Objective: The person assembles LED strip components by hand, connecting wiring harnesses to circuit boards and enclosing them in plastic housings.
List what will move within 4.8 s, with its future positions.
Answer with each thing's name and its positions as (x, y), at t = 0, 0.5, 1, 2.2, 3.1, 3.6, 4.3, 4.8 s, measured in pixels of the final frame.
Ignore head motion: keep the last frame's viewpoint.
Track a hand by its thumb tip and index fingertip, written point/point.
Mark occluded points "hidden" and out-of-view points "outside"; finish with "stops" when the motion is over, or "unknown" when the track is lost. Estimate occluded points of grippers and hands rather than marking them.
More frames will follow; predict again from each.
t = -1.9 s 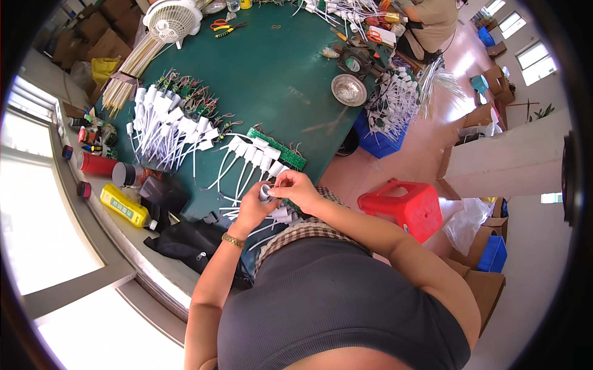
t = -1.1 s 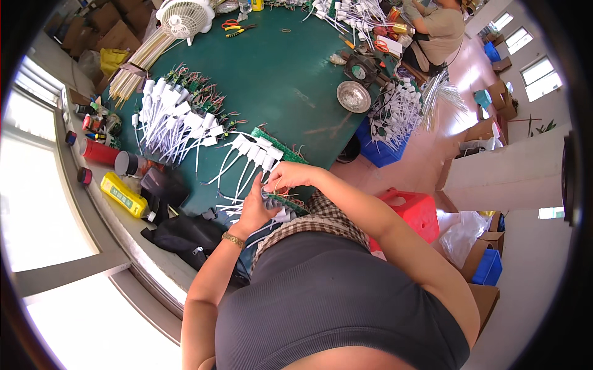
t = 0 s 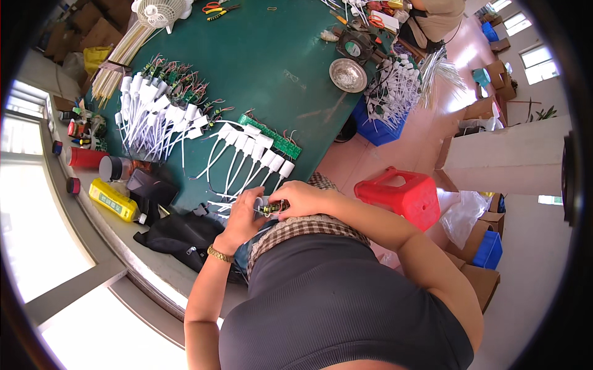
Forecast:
green circuit board strip with white sockets: (271, 207) (271, 208) (269, 208) (266, 213) (269, 210) (263, 218) (277, 225) (283, 220)
left hand: (266, 219)/(263, 190) (271, 214)/(271, 182) (267, 212)/(271, 198) (264, 215)/(265, 198) (261, 214)/(266, 202) (256, 227)/(257, 212) (281, 242)/(279, 222) (283, 238)/(279, 217)
right hand: (282, 220)/(271, 206) (279, 217)/(282, 205) (286, 217)/(294, 210) (280, 210)/(273, 209) (287, 223)/(271, 207) (290, 230)/(286, 210) (299, 233)/(303, 213) (304, 228)/(311, 214)

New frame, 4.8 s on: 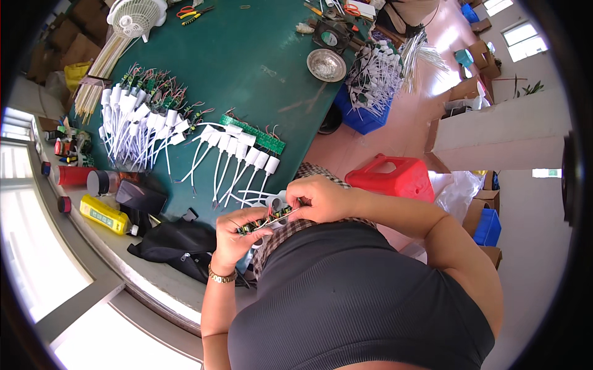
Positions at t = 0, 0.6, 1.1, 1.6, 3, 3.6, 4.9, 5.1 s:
green circuit board strip with white sockets: (271, 216) (280, 215) (278, 223) (290, 233) (283, 224) (242, 213) (244, 211) (245, 205)
left hand: (273, 234)/(267, 213) (269, 233)/(263, 214) (264, 240)/(261, 220) (260, 258)/(265, 241) (238, 241)/(241, 221) (203, 236)/(204, 212) (204, 225)/(204, 209) (204, 222)/(205, 208)
right hand: (293, 223)/(298, 208) (311, 225)/(283, 197) (303, 218)/(299, 215) (307, 190)/(307, 197) (390, 159)/(349, 128) (288, 193)/(265, 170) (308, 105)/(301, 117) (322, 150)/(257, 140)

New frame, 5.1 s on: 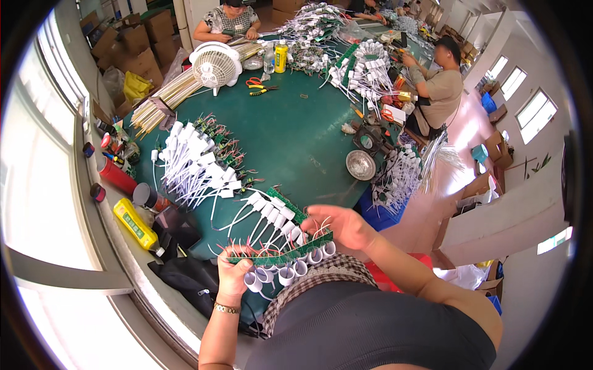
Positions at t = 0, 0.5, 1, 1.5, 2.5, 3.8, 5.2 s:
green circuit board strip with white sockets: (285, 259) (285, 250) (281, 246) (280, 250) (273, 254) (271, 240) (311, 230)
left hand: (249, 262)/(248, 253) (265, 263)/(265, 248) (264, 258)/(260, 246) (267, 260)/(263, 248) (256, 259)/(252, 249) (260, 250)/(254, 244) (283, 258)/(278, 247)
right hand: (359, 225)/(311, 211) (317, 225)/(312, 226) (304, 224)/(299, 222) (304, 210)/(300, 220) (285, 239)/(279, 229) (282, 222)/(285, 215) (309, 221)/(313, 213)

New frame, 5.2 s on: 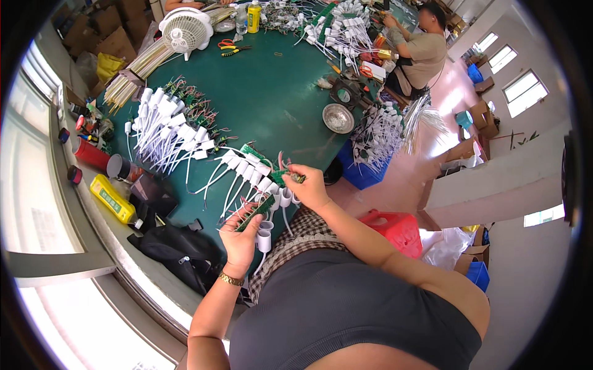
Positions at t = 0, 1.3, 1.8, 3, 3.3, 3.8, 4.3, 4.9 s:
green circuit board strip with white sockets: (287, 185) (257, 224) (282, 194) (157, 96) (152, 104) hidden hidden hidden
short circuit board section with white sockets: (257, 216) (208, 207) (208, 207) (208, 207) (208, 207) (212, 204) (229, 199) (237, 212)
single white socket with small board: hidden (125, 135) (125, 135) (132, 127) (133, 126) (199, 171) stops
left hand: (260, 216)/(253, 204) (236, 204)/(219, 195) (294, 232)/(292, 223) (147, 119)/(148, 109) (140, 140)/(137, 124) (203, 209)/(196, 206) (215, 198)/(208, 184) (232, 207)/(230, 200)
right hand: (284, 176)/(288, 167) (243, 225)/(243, 215) (277, 169)/(285, 157) (269, 222)/(268, 216) (266, 232)/(263, 226) (267, 234)/(264, 228) (233, 196)/(228, 201) (240, 200)/(238, 203)

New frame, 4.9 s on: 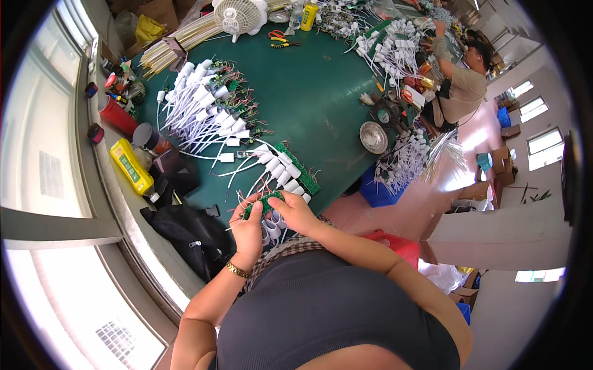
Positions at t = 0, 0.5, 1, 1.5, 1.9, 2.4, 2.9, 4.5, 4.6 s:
short circuit board section with white sockets: (266, 210) (271, 211) (276, 212) (274, 218) (289, 219) (301, 228) (298, 218) (293, 200) (291, 200)
left hand: (260, 203)/(258, 195) (260, 195)/(266, 191) (266, 199)/(272, 194) (270, 207)/(276, 208) (279, 203)/(286, 196) (301, 215)/(292, 223) (290, 205)/(286, 217) (296, 230)/(284, 209) (292, 228)/(281, 208)
right hand: (270, 198)/(265, 200) (268, 200)/(263, 204) (278, 202)/(271, 202) (279, 211)/(280, 208) (290, 207)/(287, 202) (301, 224)/(298, 217) (298, 211)/(295, 203) (308, 180)/(299, 178) (304, 178)/(294, 174)

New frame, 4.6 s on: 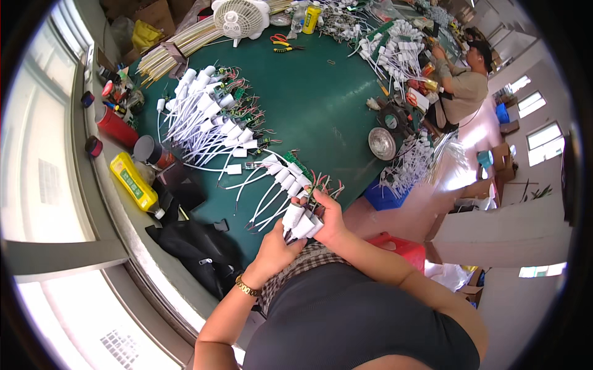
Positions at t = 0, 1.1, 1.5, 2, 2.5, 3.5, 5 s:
short circuit board section with white sockets: (305, 216) (232, 128) hidden hidden hidden hidden hidden
green circuit board strip with white sockets: (293, 174) (311, 196) (371, 174) (356, 215) (345, 219) (333, 243) (321, 235)
left hand: (306, 243)/(293, 222) (245, 164)/(218, 131) (248, 160)/(219, 133) (283, 183)/(277, 159) (318, 247)/(332, 218) (309, 246)/(309, 238) (291, 238)/(294, 209)
right hand: (317, 192)/(305, 188) (319, 209)/(319, 207) (380, 192)/(380, 189) (392, 207)/(384, 193) (391, 213)/(397, 197) (429, 222)/(397, 214) (343, 257)/(337, 249)

